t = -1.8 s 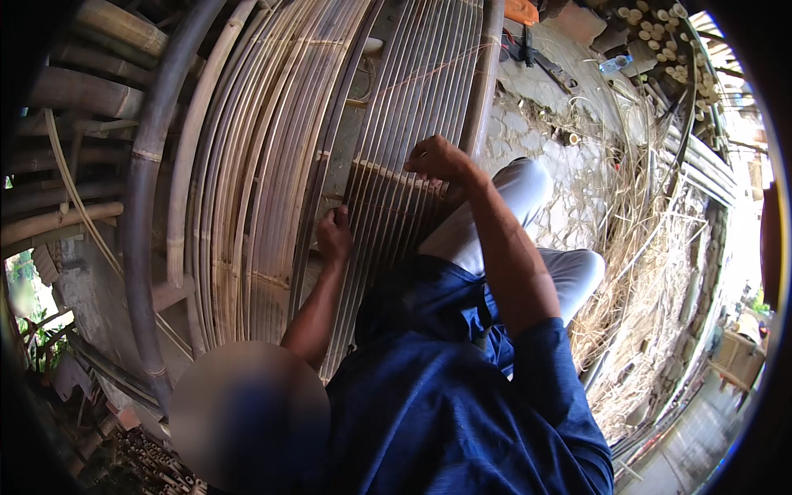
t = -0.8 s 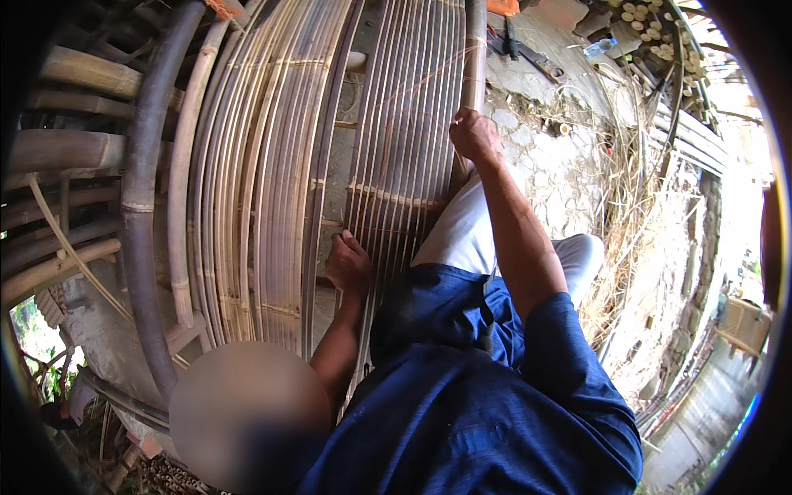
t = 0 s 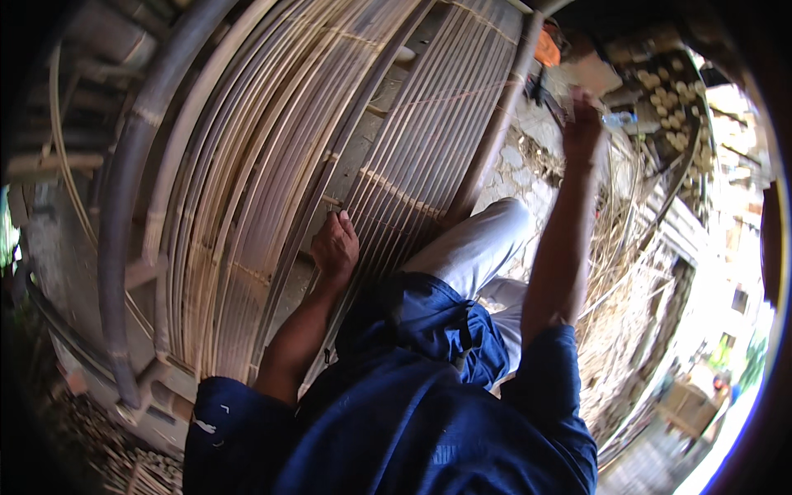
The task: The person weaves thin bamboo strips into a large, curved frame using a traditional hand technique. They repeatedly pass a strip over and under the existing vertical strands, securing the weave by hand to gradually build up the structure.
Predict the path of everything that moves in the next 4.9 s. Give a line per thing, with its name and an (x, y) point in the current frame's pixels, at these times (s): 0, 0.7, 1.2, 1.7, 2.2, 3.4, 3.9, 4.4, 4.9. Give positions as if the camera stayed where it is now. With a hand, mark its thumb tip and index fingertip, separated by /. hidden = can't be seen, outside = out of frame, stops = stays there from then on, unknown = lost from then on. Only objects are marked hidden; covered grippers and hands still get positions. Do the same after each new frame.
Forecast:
thin orange binding strip: (495, 186) (382, 221) (348, 210) (461, 196) (435, 206) hidden hidden hidden hidden
thin orange binding strip: hidden hidden hidden hidden hidden hidden hidden (309, 356) (330, 330)
left hand: (348, 213)/(342, 223) (344, 212)/(346, 216) (339, 226)/(340, 223) (339, 224)/(326, 216) (347, 212)/(345, 219) (346, 237)/(328, 245) (351, 229)/(334, 234) (268, 335)/(266, 331) (297, 352)/(291, 353)
right hand: (590, 105)/(584, 97) (346, 210)/(355, 210) (362, 203)/(347, 182) (616, 138)/(598, 121) (465, 190)/(453, 185) (585, 206)/(582, 203) (354, 326)/(353, 322) (310, 349)/(312, 346) (351, 298)/(364, 287)

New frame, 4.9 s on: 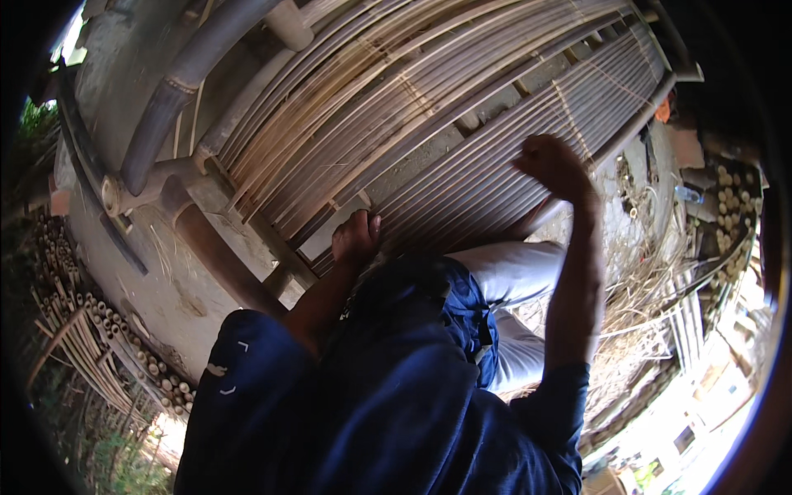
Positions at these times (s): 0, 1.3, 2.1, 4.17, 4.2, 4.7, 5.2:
thin orange binding strip: (464, 192) (393, 200) (452, 298) hidden hidden (478, 218) (484, 170)
long bamboo slat: hidden (413, 141) (413, 141) (436, 117) (431, 121) (405, 162) (419, 163)
left hand: (377, 219)/(366, 220) (350, 201)/(355, 216) (366, 217)/(362, 217) (380, 185)/(380, 171) (370, 192)/(370, 180) (349, 208)/(351, 218) (361, 210)/(351, 221)
right hand: (516, 163)/(528, 161) (435, 176)/(418, 179) (522, 346)/(528, 330) (536, 243)/(557, 223) (518, 236)/(537, 213) (492, 198)/(494, 196) (530, 135)/(521, 135)

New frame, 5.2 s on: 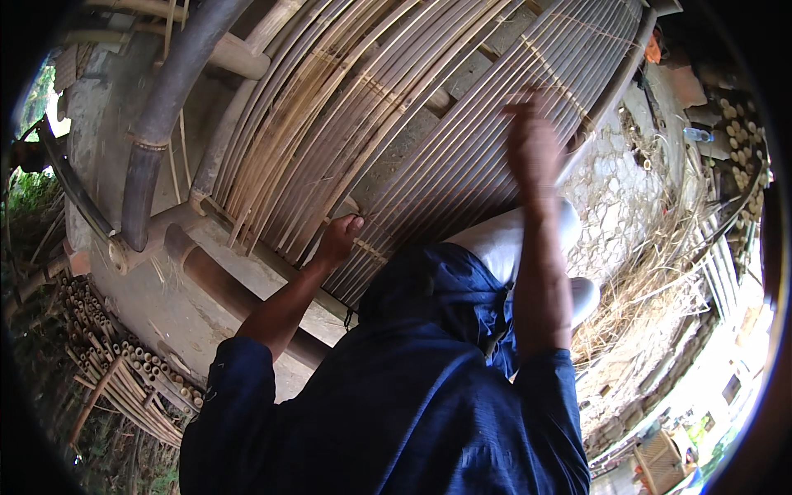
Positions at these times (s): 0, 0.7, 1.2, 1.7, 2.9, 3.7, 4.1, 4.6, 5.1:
thin orange binding strip: hidden hidden hidden hidden hidden (588, 139) (597, 116) (604, 20) (529, 57)
thin orange binding strip: (476, 155) (490, 138) (441, 199) (366, 210) (447, 237) hidden hidden hidden hidden
long bamboo slat: (408, 161) (410, 159) (409, 162) (415, 147) (414, 162) (491, 74) (492, 72) (498, 72) (500, 62)
left hand: (362, 219)/(356, 231) (355, 219)/(362, 220) (363, 218)/(372, 215) (348, 224)/(351, 223) (363, 220)/(363, 225) (486, 107)/(479, 82) (484, 80)/(471, 92) (476, 93)/(461, 101) (472, 103)/(460, 104)
right hand: (517, 109)/(508, 110) (536, 88)/(535, 83) (361, 226)/(361, 215) (369, 194)/(360, 168) (521, 251)/(519, 250) (635, 233)/(645, 229) (587, 122)/(584, 121) (583, 21)/(584, 27) (479, 80)/(479, 77)

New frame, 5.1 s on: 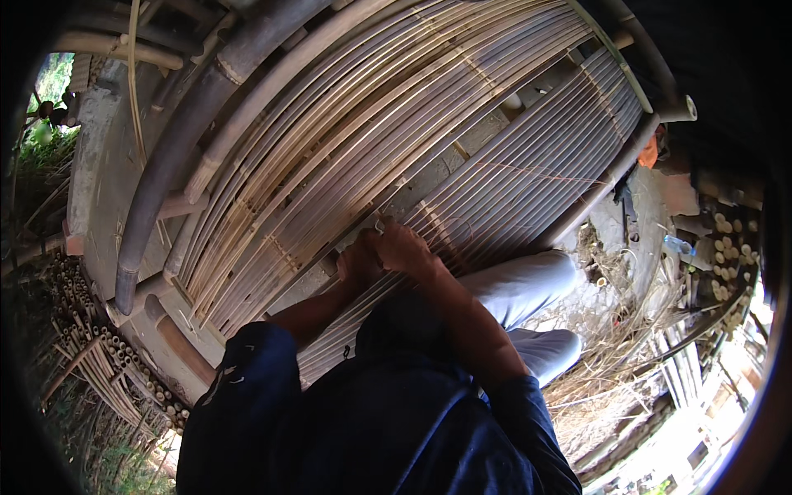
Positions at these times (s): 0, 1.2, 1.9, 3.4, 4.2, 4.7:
thin orange binding strip: (427, 223) (457, 332) (499, 248) hidden hidden hidden
thin orange binding strip: (538, 172) (538, 172) (538, 172) (560, 143) (493, 159) (554, 237)
left hand: (379, 246)/(372, 242) (390, 232)/(387, 237) (391, 240)/(386, 242) (456, 190)/(443, 190) (472, 168)/(474, 167) (455, 180)/(445, 174)
right hand: (376, 238)/(383, 228) (521, 385)/(507, 400) (563, 257)/(558, 264) (485, 155)/(488, 152) (498, 164)/(471, 150) (642, 268)/(653, 264)

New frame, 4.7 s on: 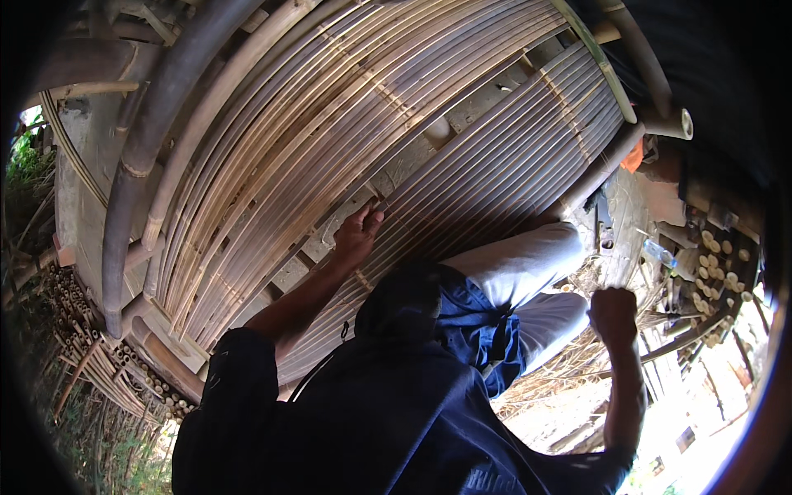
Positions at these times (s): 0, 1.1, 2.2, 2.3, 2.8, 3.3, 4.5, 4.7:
thin orange binding strip: (495, 260) (477, 267) hidden hidden hidden hidden hidden hidden
thin orange binding strip: hidden hidden (585, 166) (618, 145) (605, 103) (532, 102) (723, 110) (615, 134)
left hand: (376, 212)/(371, 201) (379, 208)/(379, 210) (490, 130)/(466, 108) (486, 136)/(460, 111) (496, 138)/(470, 120) (523, 81)/(514, 89) (520, 86)/(505, 95) (530, 88)/(517, 97)
right hand: (585, 310)/(599, 308) (551, 303)/(555, 307) (598, 161)/(597, 159) (643, 145)/(639, 133) (564, 63)/(562, 67) (522, 73)/(519, 87) (668, 111)/(651, 106) (645, 147)/(641, 144)

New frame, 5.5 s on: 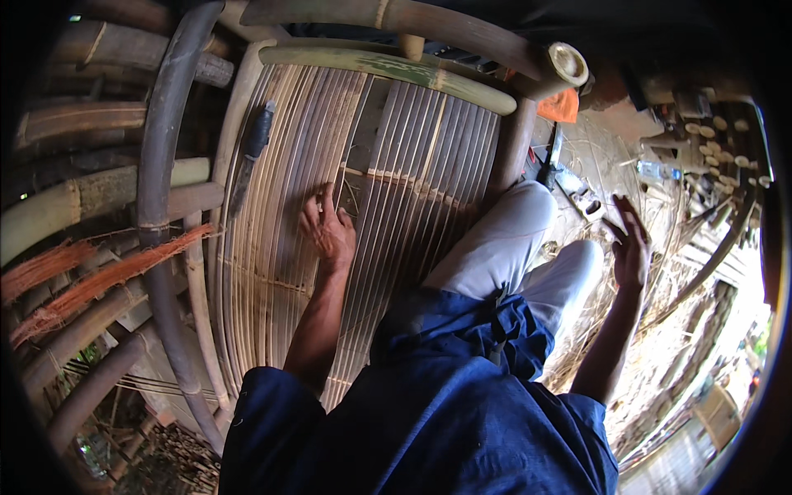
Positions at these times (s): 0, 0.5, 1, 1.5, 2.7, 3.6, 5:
thin orange binding strip: (520, 217) (547, 245) (516, 235) (443, 122) (368, 182) (461, 215) hidden
long bamboo slat: (338, 192) (343, 194) (358, 196) (362, 190) (352, 204) (357, 195) (356, 210)
left hand: (337, 210)/(329, 186) (356, 205)/(345, 186) (363, 180)/(362, 191) (364, 181)/(364, 185) (348, 182)/(349, 177) (358, 182)/(356, 190) (358, 211)/(355, 222)
right hand: (629, 213)/(623, 199) (622, 266)/(627, 253) (608, 238)/(604, 236) (375, 150)/(379, 152) (364, 175)/(355, 163) (526, 258)/(543, 255) (587, 171)/(588, 155)

